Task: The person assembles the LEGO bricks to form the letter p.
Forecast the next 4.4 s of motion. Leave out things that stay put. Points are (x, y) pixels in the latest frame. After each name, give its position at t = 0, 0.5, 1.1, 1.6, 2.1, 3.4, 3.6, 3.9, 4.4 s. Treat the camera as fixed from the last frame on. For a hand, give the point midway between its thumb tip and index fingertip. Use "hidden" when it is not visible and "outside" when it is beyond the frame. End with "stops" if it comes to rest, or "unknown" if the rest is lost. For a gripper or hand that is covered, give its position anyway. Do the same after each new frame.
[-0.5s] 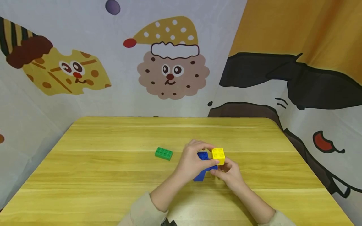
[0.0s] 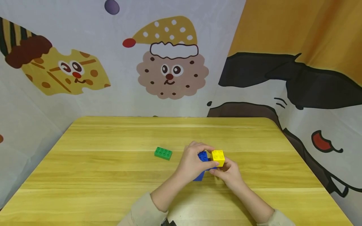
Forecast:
left hand: (219, 157) (218, 159) (219, 159) (219, 158) (216, 155) (175, 151) (170, 150) (166, 150) (163, 151)

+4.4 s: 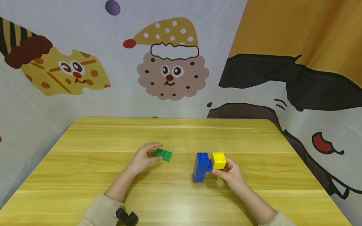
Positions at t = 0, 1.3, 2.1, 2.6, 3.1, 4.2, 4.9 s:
green flat brick: (163, 154) (164, 156) (170, 153) (177, 151) (187, 149) (208, 153) (210, 154)
left hand: (163, 152) (164, 156) (170, 154) (179, 151) (189, 149) (211, 154) (212, 155)

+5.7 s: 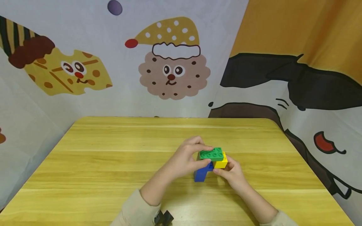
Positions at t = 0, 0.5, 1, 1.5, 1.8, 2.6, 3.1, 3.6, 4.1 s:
yellow square brick: (221, 161) (221, 161) (221, 161) (221, 162) (221, 162) (221, 162) (219, 160) (209, 160) (209, 161)
green flat brick: (212, 154) (211, 154) (211, 155) (211, 155) (211, 155) (210, 154) (209, 151) (199, 149) (199, 150)
blue brick tower: (202, 169) (202, 170) (201, 170) (202, 170) (202, 170) (202, 168) (202, 169) (194, 175) (193, 178)
left hand: (214, 156) (215, 156) (216, 159) (216, 159) (216, 159) (204, 157) (203, 155) (193, 152) (192, 153)

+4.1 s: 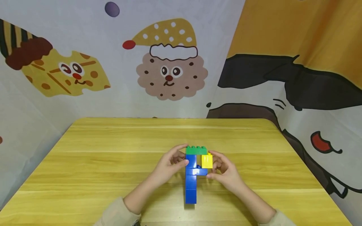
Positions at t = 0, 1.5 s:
left hand: (189, 153) (187, 162)

